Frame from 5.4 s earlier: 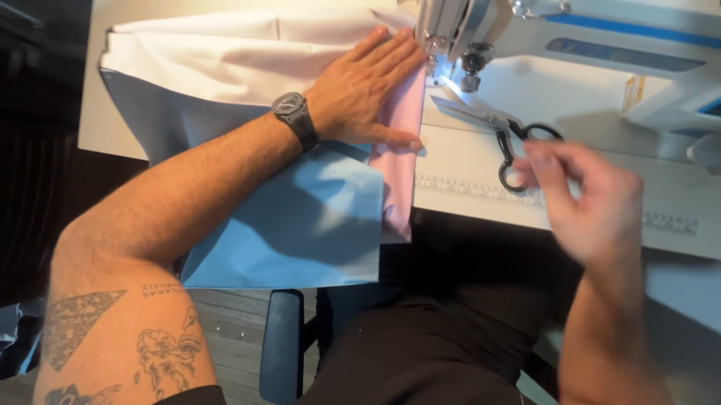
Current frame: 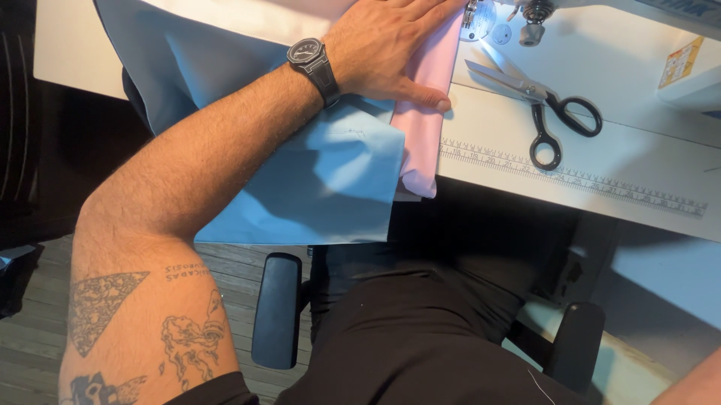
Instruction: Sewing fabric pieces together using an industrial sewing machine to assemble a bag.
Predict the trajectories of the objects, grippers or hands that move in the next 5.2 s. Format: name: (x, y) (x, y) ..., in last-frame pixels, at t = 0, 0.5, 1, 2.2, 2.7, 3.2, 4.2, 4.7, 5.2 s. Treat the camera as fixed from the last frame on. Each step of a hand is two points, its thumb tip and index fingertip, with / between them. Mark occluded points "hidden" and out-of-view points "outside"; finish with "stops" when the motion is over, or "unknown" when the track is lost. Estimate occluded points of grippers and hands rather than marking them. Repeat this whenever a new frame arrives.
blue, white and pink fabric bag: (282, 101) (284, 101) (278, 99) (271, 111) (273, 102) (269, 86) (272, 93) stops
black-handled scissors: (539, 96) (539, 96) (539, 96) (594, 63) stops
left hand: (439, 106)/outside (442, 107)/outside (439, 109)/outside (430, 154)/(444, 47) (430, 123)/outside (428, 119)/outside (430, 129)/outside (429, 131)/outside (426, 129)/outside

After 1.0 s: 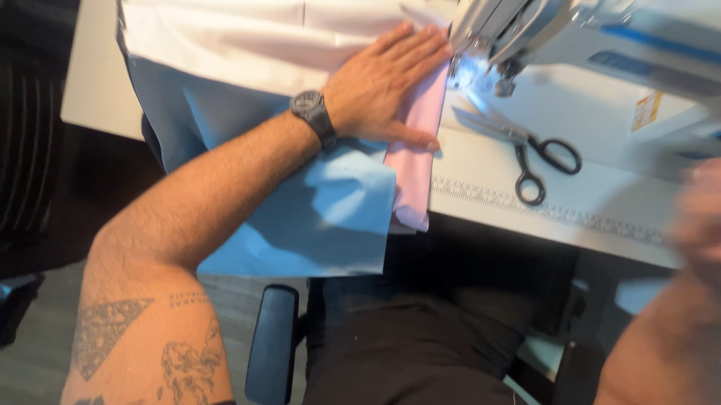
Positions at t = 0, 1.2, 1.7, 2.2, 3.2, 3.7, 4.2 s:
black-handled scissors: (523, 138) (573, 109) stops
left hand: (435, 149)/(446, 44) (427, 189)/(437, 96) (426, 161)/(444, 55) (425, 157)/(440, 52) (427, 167)/(442, 41) (426, 169)/(439, 42) (423, 167)/(435, 43)

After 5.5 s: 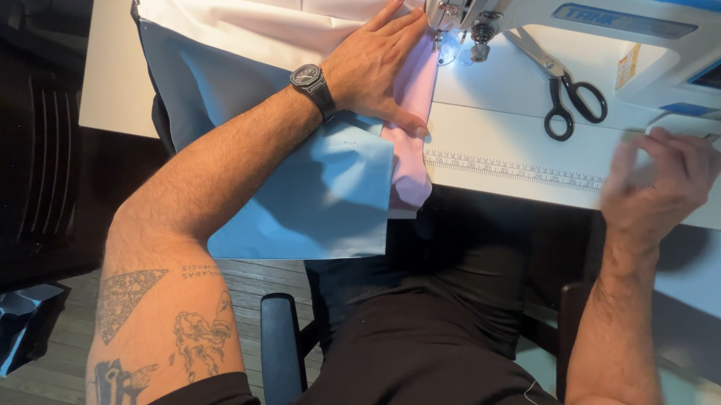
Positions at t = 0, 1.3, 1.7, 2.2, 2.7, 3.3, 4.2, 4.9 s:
blue, white and pink fabric bag: (287, 113) (285, 118) (288, 114) (292, 115) (293, 128) (296, 127) (270, 130) (265, 168)
right hand: (627, 165)/(642, 155) (628, 163)/(639, 160) (496, 206)/(497, 213) (414, 208)/(412, 224) (425, 211)/(416, 210) (403, 228)/(431, 209) (401, 240)/(393, 225) (391, 267)/(398, 242)

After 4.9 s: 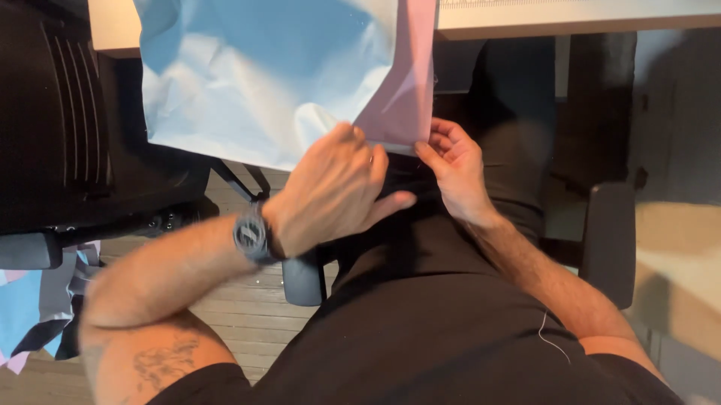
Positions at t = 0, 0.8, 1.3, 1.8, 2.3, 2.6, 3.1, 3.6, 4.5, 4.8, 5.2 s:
blue, white and pink fabric bag: (276, 39) (285, 9) (286, 3) (266, 3) (280, 19) (282, 12) (290, 13) (286, 37) (299, 61) (290, 56) (266, 33)
left hand: (400, 196)/(362, 166) (423, 102)/(435, 94) (424, 108)/(432, 101) (421, 97)/(426, 89) (432, 41)/outside (431, 43)/outside (154, 75)/(168, 76) (244, 119)/(246, 118) (282, 181)/(279, 175) (289, 189)/(285, 182) (296, 197)/(292, 188)
right hand: (420, 144)/(423, 121) (418, 147)/(444, 125) (423, 139)/(425, 140) (426, 119)/(426, 125) (422, 127)/(419, 137) (421, 121)/(419, 127) (431, 84)/(424, 109) (441, 76)/(427, 89) (432, 93)/(422, 101) (430, 84)/(415, 92) (423, 90)/(416, 111)

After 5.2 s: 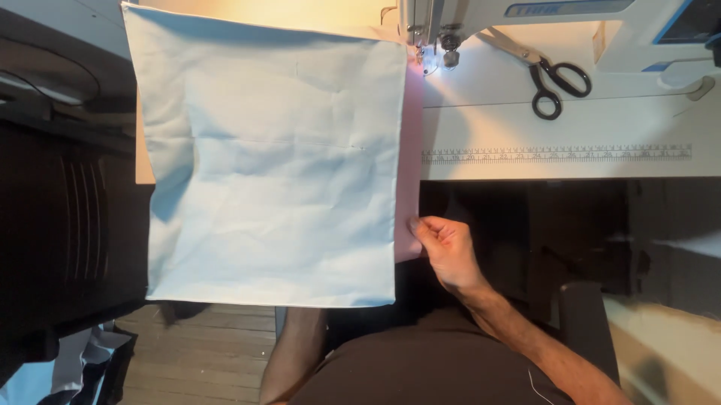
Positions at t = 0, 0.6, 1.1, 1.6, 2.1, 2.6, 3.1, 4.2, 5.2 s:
blue, white and pink fabric bag: (282, 158) (288, 170) (293, 170) (294, 163) (295, 166) (299, 165) (301, 164) (298, 147) (296, 138)
left hand: (303, 287)/(300, 277) (307, 345)/(304, 337) (403, 180)/(418, 137) (393, 180)/(423, 145) (381, 182)/(424, 155) (386, 183)/(422, 156) (386, 179)/(421, 152) (399, 155)/(405, 141) (416, 101)/(411, 52)
right hand: (414, 223)/(409, 240) (411, 227)/(403, 230) (420, 232)/(417, 243) (419, 232)/(418, 249) (420, 238)/(417, 251) (421, 238)/(417, 248) (421, 235)/(418, 247) (423, 216)/(419, 226) (418, 219)/(413, 224)

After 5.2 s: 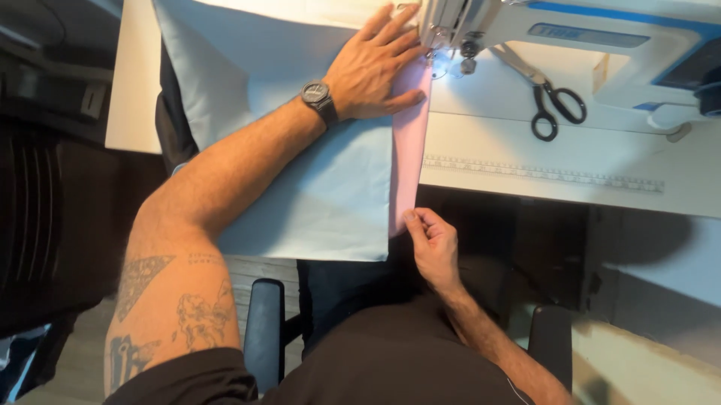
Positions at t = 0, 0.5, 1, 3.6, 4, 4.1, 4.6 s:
blue, white and pink fabric bag: (293, 113) (292, 120) (298, 126) (296, 118) stops
left hand: (422, 93)/(424, 42) (424, 103)/(424, 34) (426, 104)/(423, 38) (426, 99)/(424, 29) (426, 99)/(425, 27) (426, 102)/(426, 32) (428, 102)/(424, 37)
right hand: (408, 212)/(401, 217) (424, 220)/(421, 208) outside unknown

